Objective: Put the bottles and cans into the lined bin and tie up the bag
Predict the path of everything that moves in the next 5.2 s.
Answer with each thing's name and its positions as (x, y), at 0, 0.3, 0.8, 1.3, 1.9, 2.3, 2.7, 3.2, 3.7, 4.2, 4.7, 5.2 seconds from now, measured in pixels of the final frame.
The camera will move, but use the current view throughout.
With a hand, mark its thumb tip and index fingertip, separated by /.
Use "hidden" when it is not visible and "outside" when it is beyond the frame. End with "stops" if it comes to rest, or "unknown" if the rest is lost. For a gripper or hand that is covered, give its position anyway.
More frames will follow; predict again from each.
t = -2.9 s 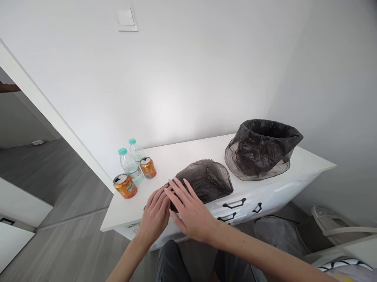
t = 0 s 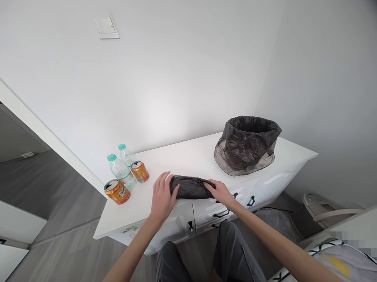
folded black trash bag: (192, 188) (192, 181) (189, 182) (188, 184) (190, 182) (196, 166) (202, 153) (205, 149) stops
left hand: (179, 187)/(178, 179) (197, 191)/(198, 178) (188, 190)/(190, 176) (181, 190)/(181, 177) (171, 189)/(169, 179) (173, 189)/(170, 180) (174, 185)/(172, 176) (175, 182)/(172, 173) (175, 184)/(172, 175) (181, 193)/(175, 182) stops
right hand: (205, 183)/(203, 188) (202, 177)/(199, 171) (196, 179)/(193, 171) (195, 180)/(193, 172) (180, 189)/(183, 178) (188, 173)/(191, 165) (198, 155)/(199, 151) (202, 152)/(202, 148) (200, 161)/(206, 154) (200, 176)/(207, 166) unknown

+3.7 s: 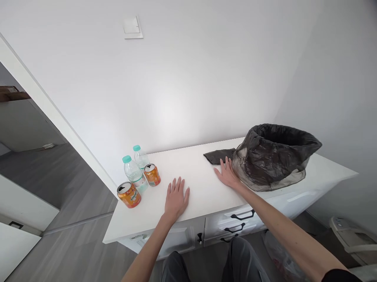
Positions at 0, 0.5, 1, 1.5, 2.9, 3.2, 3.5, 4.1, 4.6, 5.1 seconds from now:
left hand: (189, 190)/(185, 180) (196, 202)/(189, 188) (195, 201)/(190, 188) (194, 201)/(190, 188) (195, 202)/(193, 188) (196, 201)/(193, 186) (195, 201)/(193, 187) (192, 196)/(189, 185) (191, 196)/(190, 185) (190, 198)/(189, 188)
right hand: (216, 168)/(222, 160) (216, 184)/(223, 174) unknown

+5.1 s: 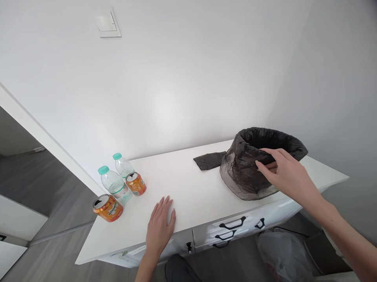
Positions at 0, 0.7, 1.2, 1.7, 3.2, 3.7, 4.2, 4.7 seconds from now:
mauve plastic bin: (259, 164) (202, 184) (187, 192) (190, 182) stops
translucent black bin liner: (259, 162) (202, 182) (186, 189) (189, 182) stops
clear bottle with teal cap: (124, 168) (124, 168) (124, 168) (124, 168) hidden (185, 168) (181, 178) (181, 178)
left hand: (174, 212)/(174, 201) (172, 215)/(172, 202) (170, 220)/(171, 202) (169, 226)/(169, 207) unknown
right hand: (259, 163)/(260, 152) (208, 183)/(206, 178) (186, 192)/(186, 188) (242, 185)/(243, 177) (236, 188)/(233, 190) stops

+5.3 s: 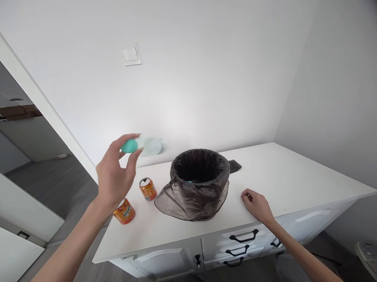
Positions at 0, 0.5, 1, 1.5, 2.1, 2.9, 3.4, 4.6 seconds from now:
clear bottle with teal cap: (144, 146) (211, 177) hidden hidden hidden hidden hidden hidden
orange soda can: (148, 189) (148, 189) (151, 191) (157, 146) (199, 172) (199, 172) hidden hidden
orange soda can: (124, 211) (124, 211) (124, 211) (124, 211) (124, 211) (175, 156) (203, 168) (203, 168)
left hand: (138, 150)/(135, 138) (208, 166)/(213, 161) (156, 183)/(152, 174) (151, 153)/(139, 144) (149, 178)/(142, 167) (162, 152)/(162, 145) (145, 179)/(147, 172) (149, 216)/(147, 204)

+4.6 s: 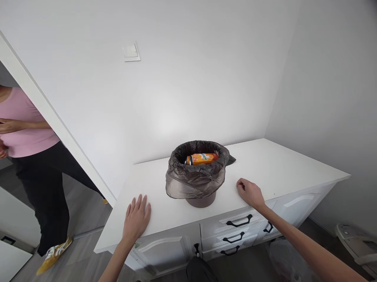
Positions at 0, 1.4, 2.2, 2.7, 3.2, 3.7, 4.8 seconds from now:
translucent black bin liner: (197, 170) (197, 170) (197, 170) (197, 170) (197, 170) (197, 170) (196, 161)
left hand: (149, 207)/(146, 196) (149, 205)/(145, 195) (149, 205)/(146, 194) (149, 204)/(146, 194) (149, 203)/(147, 194) (149, 204)/(146, 195) (170, 150)/(167, 150)
right hand: (241, 186)/(239, 189) (242, 185)/(239, 187) (242, 184)/(239, 186) (242, 182)/(239, 184) (242, 182)/(239, 185) (242, 184)/(239, 186) (221, 145)/(225, 146)

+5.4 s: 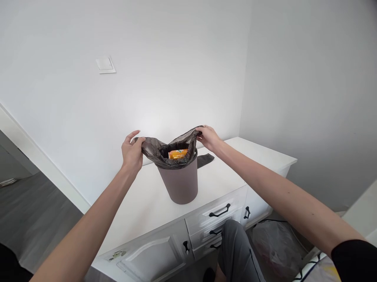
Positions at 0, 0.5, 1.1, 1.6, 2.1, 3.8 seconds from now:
mauve plastic bin: (179, 177) (179, 177) (179, 177) (179, 177) (175, 166) (187, 160)
translucent black bin liner: (173, 152) (178, 152) (179, 150) (173, 143) (168, 142) (130, 108)
orange soda can: (178, 154) (178, 154) (182, 149) (177, 150) hidden (171, 127)
left hand: (145, 139)/(138, 132) (172, 137)/(168, 129) (178, 130)/(173, 121) (157, 120)/(150, 115) (150, 122)/(143, 120) unknown
right hand: (196, 131)/(200, 129) (188, 132)/(192, 133) (187, 133)/(191, 133) (185, 136)/(188, 133) (189, 130)/(193, 127) (185, 72)/(191, 72)

